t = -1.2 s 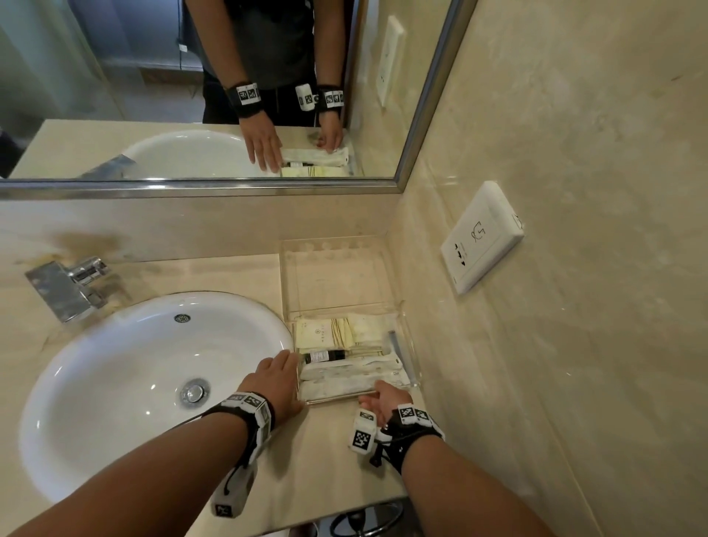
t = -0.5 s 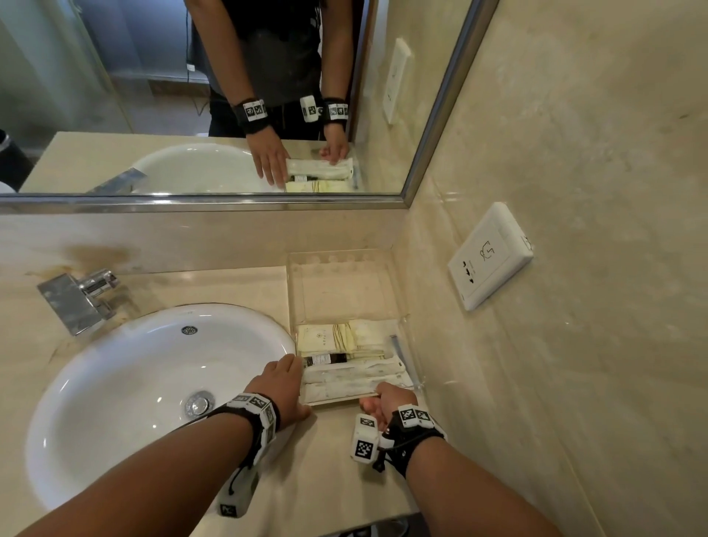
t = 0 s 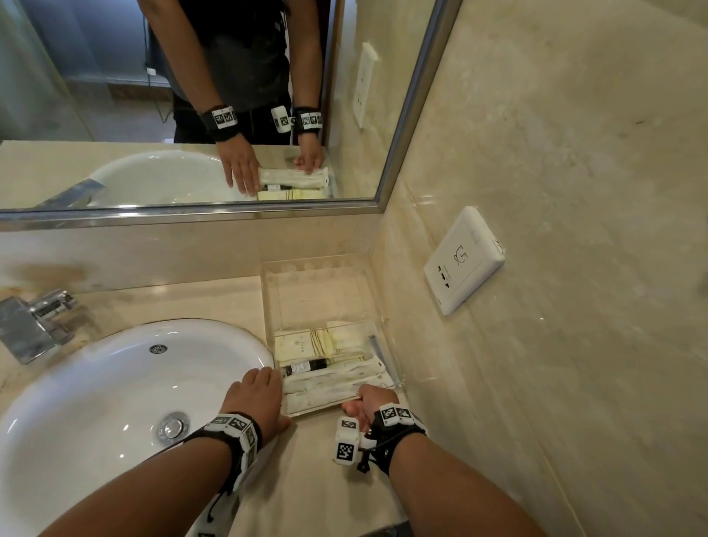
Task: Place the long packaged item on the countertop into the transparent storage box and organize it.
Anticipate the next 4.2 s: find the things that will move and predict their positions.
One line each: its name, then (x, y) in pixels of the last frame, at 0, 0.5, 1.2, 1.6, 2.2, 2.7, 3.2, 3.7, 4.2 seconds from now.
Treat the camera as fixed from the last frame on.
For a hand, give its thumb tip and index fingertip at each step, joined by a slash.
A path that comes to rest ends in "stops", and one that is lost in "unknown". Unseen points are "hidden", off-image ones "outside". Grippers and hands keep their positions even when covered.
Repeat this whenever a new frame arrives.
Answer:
clear plastic drawer tray of toiletries: (331, 365) (333, 366) (331, 355) (330, 351) (328, 344) (326, 336) (323, 326) (322, 319) (322, 313)
left hand: (295, 412)/(280, 367) (299, 414)/(285, 366) (292, 399)/(280, 352) (297, 395)/(281, 351) (295, 386)/(279, 344) (288, 375)/(275, 339) (285, 364)/(272, 331) (285, 360)/(271, 339) (283, 349)/(274, 318)
right hand: (359, 393)/(361, 392) (362, 391)/(359, 392) (360, 387)/(354, 392) (357, 379)/(355, 379) (355, 375)/(350, 381) (351, 365)/(346, 369) (347, 356)/(341, 358) (346, 346)/(339, 352) (344, 339)/(335, 347)

